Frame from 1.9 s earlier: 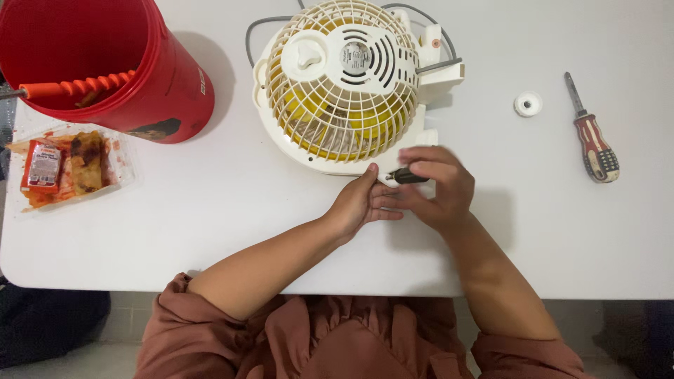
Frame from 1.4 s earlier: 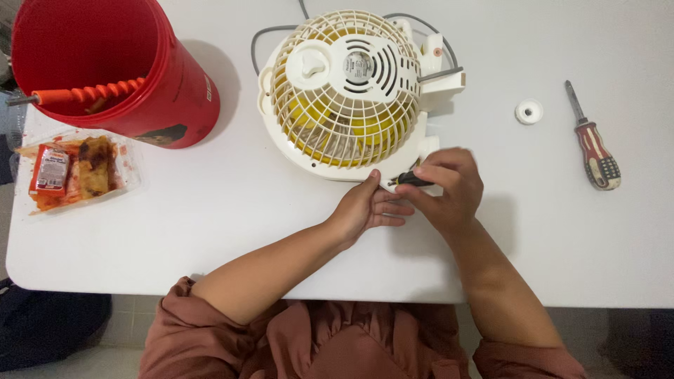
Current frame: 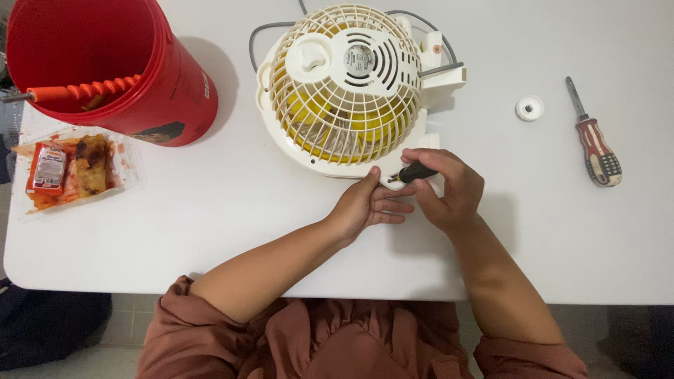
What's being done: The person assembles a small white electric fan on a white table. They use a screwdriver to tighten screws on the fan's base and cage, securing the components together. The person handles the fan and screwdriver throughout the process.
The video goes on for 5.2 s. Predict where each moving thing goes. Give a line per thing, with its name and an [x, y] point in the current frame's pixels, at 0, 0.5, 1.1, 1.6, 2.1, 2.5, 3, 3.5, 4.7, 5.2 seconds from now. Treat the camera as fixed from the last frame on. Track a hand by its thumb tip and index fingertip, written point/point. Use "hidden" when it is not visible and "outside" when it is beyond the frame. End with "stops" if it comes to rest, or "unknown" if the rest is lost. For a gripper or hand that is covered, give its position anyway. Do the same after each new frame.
small black-handled screwdriver: [411, 173] [409, 175] [412, 172] [412, 174] [416, 166] [415, 163] [418, 167] [452, 151] [414, 154] [411, 157]
right hand: [411, 179]/[428, 160] [395, 180]/[423, 159] [406, 181]/[432, 160] [399, 177]/[431, 157] [410, 174]/[437, 150] [403, 175]/[436, 144] [414, 173]/[437, 145] [430, 167]/[418, 162] [393, 185]/[399, 173] [394, 184]/[397, 175]

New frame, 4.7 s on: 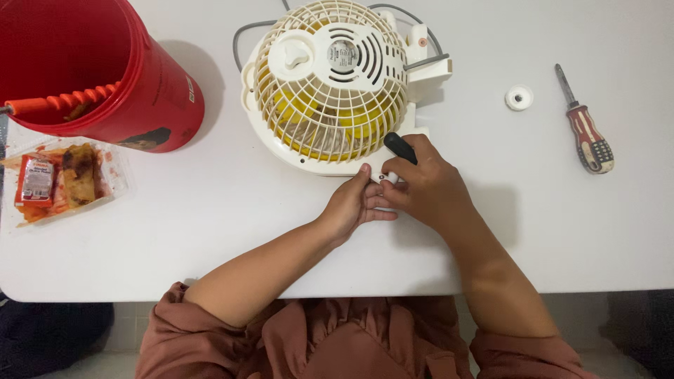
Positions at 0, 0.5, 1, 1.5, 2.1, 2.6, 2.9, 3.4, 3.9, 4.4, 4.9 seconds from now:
small black-handled screwdriver: [403, 151] [400, 154] [413, 144] [409, 148] [595, 86] [637, 54] [596, 54] [578, 57] [606, 62] [536, 143] [491, 140]
small dark screw: [381, 177] [380, 180] [384, 174] [379, 181] [448, 139] [501, 106] [532, 87] [520, 90] [519, 91] [519, 91] [509, 88]
left hand: [362, 164]/[395, 182] [365, 165]/[397, 186] [372, 169]/[397, 186] [368, 175]/[376, 186] [375, 184]/[378, 195] [381, 195]/[384, 200] stops
right hand: [384, 182]/[389, 170] [385, 182]/[387, 173] [393, 176]/[391, 166] [382, 190]/[384, 175] [516, 115]/[519, 109] [567, 79]/[566, 67] [540, 86]/[541, 85] [530, 90]/[532, 88] [554, 101]/[545, 90] [513, 127]/[537, 116] [519, 87]/[514, 84]

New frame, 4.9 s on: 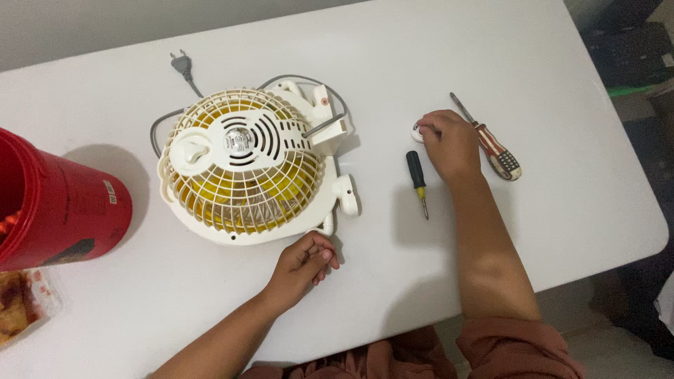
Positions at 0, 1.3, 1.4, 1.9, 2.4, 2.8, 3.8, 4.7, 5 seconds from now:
small black-handled screwdriver: [418, 181] [418, 181] [418, 181] [418, 181] [418, 181] [418, 181] [383, 210] [249, 243] [245, 245]
left hand: [327, 251]/[331, 253] [330, 254]/[332, 258] [329, 254]/[332, 258] [328, 253]/[332, 257] [329, 255]/[332, 257] [328, 254]/[330, 258] [209, 217]/[185, 190] [226, 238]/[192, 198] [227, 237]/[193, 197]
right hand: [425, 127]/[421, 125] [422, 131]/[423, 127] [422, 135]/[424, 130] [427, 135]/[429, 133] [425, 140]/[425, 137] [428, 136]/[426, 130] [379, 216]/[379, 187] [253, 250]/[238, 233] [251, 251]/[231, 236]

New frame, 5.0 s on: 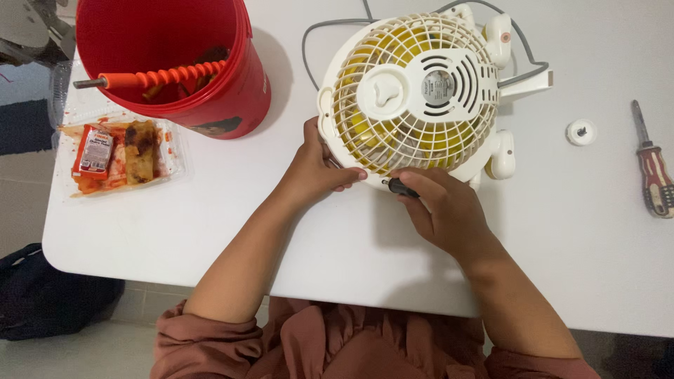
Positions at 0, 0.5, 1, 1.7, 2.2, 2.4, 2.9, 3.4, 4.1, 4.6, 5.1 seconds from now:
small black-handled screwdriver: [401, 187] [400, 190] [402, 173] [407, 164] [402, 170] [400, 171] [392, 182] stops
right hand: [398, 195]/[407, 174] [387, 204]/[401, 179] [386, 175]/[427, 174] [382, 168]/[426, 161] [386, 181]/[425, 164] [386, 184]/[423, 164] [397, 194]/[393, 169] [404, 190]/[389, 182] [386, 184]/[398, 168] [391, 184]/[397, 171] [396, 188]/[403, 180]

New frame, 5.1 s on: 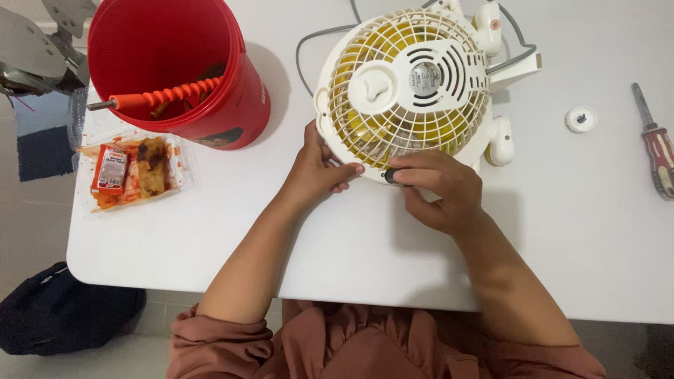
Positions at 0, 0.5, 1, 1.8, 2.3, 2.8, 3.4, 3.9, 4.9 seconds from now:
white electric fan with yellow blades: [406, 95] [407, 95] [406, 93] [406, 94] [406, 94] [405, 95] [414, 102] [412, 111] [411, 104]
left hand: [361, 169]/[331, 121] [362, 169]/[331, 121] [361, 169]/[331, 120] [360, 169]/[330, 121] [360, 168]/[331, 121] [361, 169]/[329, 122] [354, 160]/[320, 110] [393, 185]/[409, 142] [377, 203]/[411, 142]
right hand: [398, 185]/[403, 175] [389, 188]/[406, 173] [381, 187]/[400, 173] [392, 181]/[402, 164] [392, 182]/[396, 166] [391, 183]/[397, 168] [398, 184]/[409, 166] [389, 190]/[399, 173] [402, 187]/[412, 171]

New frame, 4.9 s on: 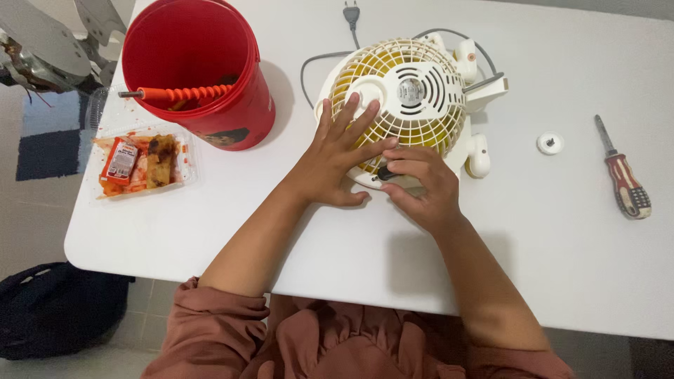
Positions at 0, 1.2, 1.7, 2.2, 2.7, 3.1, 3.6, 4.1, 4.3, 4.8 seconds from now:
left hand: [365, 200]/[395, 144] [376, 185]/[396, 143] [373, 187]/[395, 143] [370, 191]/[395, 144] [372, 192]/[394, 145] [374, 189]/[394, 144] [373, 191]/[395, 146] stops
right hand: [385, 181]/[393, 164] [382, 182]/[387, 173] [383, 182]/[389, 170] [384, 183]/[389, 172] [378, 187]/[392, 172] [381, 187]/[395, 172] [377, 188]/[391, 177] [377, 191]/[387, 180] [381, 193]/[390, 180] [374, 193]/[389, 177]

